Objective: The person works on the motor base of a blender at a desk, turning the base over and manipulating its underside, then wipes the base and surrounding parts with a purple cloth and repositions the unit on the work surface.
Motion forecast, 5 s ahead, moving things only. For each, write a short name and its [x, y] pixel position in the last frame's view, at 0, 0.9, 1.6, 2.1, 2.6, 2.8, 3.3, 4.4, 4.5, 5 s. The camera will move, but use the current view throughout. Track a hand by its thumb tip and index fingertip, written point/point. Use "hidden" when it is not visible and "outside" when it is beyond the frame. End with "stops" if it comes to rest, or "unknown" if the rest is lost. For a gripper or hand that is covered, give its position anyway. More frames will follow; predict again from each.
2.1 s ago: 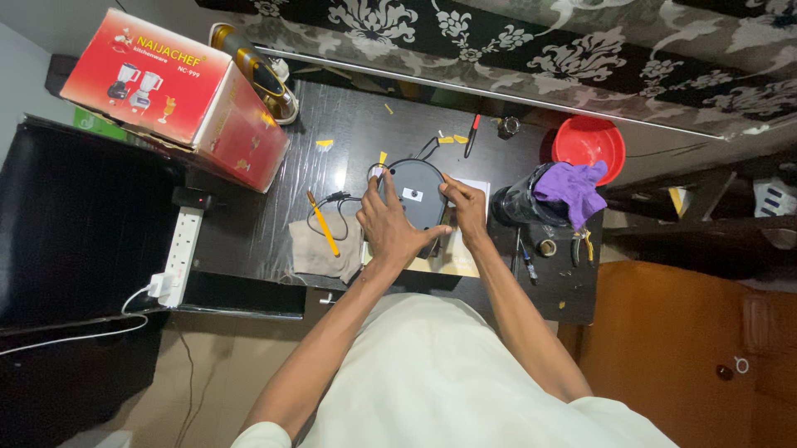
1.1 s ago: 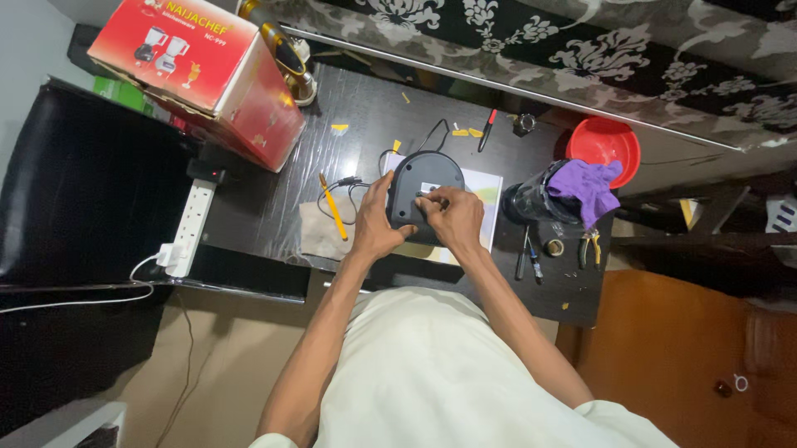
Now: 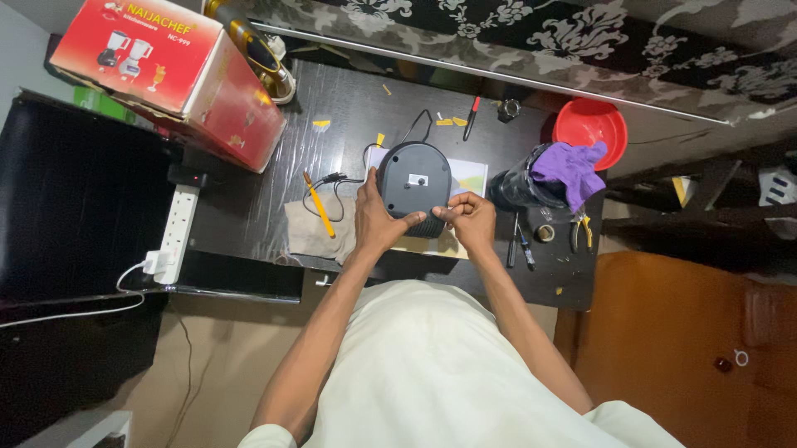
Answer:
small black rubber foot: [422, 180] [422, 180] [422, 180] [422, 180] [422, 180] [422, 180] [418, 193] [389, 207] [388, 209] hidden
left hand: [422, 218]/[369, 169] [419, 218]/[366, 170] [412, 214]/[361, 172] [413, 212]/[363, 172] [415, 211]/[362, 173] [418, 212]/[363, 171] [396, 195]/[375, 169] [387, 207]/[383, 206] [390, 207]/[384, 206] [386, 208]/[370, 200]
right hand: [436, 209]/[444, 207] [434, 212]/[439, 203] [429, 205]/[428, 188] [428, 202]/[427, 187] [430, 197]/[444, 179] [422, 189]/[429, 175] [426, 184]/[420, 181] [443, 194]/[450, 180] stops

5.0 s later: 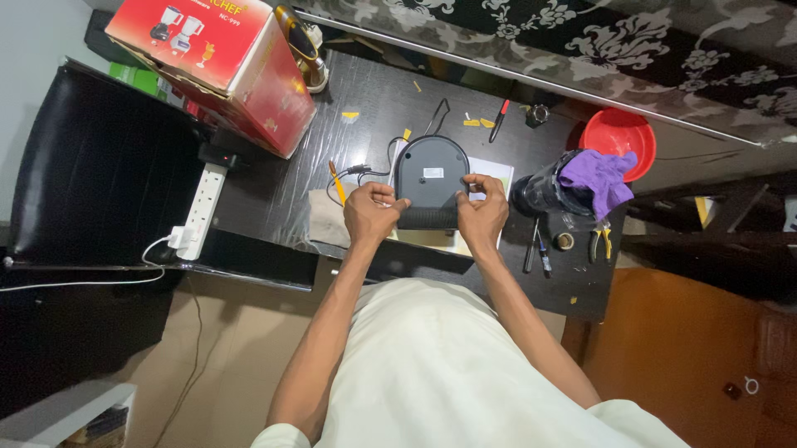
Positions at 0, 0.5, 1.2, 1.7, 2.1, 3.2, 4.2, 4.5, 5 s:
small black rubber foot: [422, 180] [422, 180] [422, 180] [422, 180] [422, 180] [432, 174] [431, 153] [430, 152] hidden
left hand: [407, 203]/[391, 195] [405, 202]/[397, 179] [416, 199]/[398, 169] [419, 195]/[400, 169] [416, 194]/[398, 170] [429, 178]/[399, 158] [444, 189]/[407, 155] [444, 189]/[407, 154] [438, 185]/[407, 158]
right hand: [460, 194]/[466, 180] [454, 191]/[468, 175] [458, 193]/[470, 182] [461, 191]/[474, 179] [457, 190]/[471, 176] [440, 178]/[441, 170] [433, 156]/[432, 148] [433, 154]/[435, 150] [441, 141]/[441, 141]

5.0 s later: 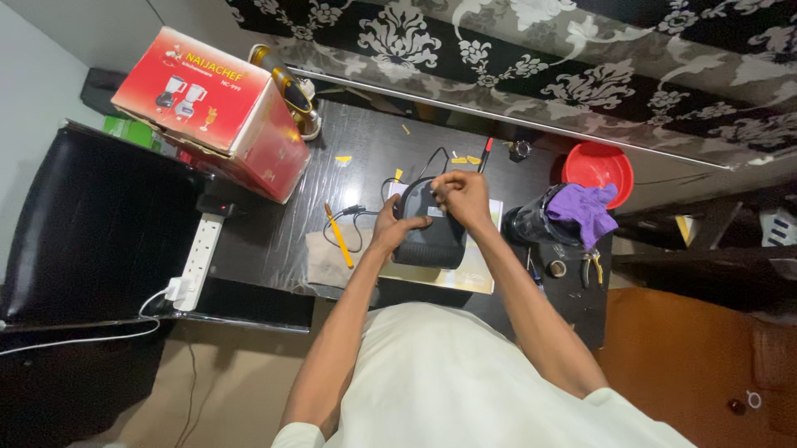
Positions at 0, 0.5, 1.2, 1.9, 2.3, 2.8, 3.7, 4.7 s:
left hand: [431, 221]/[399, 195] [418, 188]/[409, 180] [412, 195]/[409, 175] [411, 194]/[409, 181] [413, 192]/[411, 178] [410, 187]/[404, 177] [396, 189]/[389, 178] [418, 191]/[412, 180]
right hand: [432, 180]/[432, 180] [435, 198]/[453, 182] [436, 200]/[450, 187] [435, 197]/[450, 184] [438, 204]/[451, 184] [434, 206]/[446, 183] [441, 181]/[434, 174] [465, 195]/[455, 192]

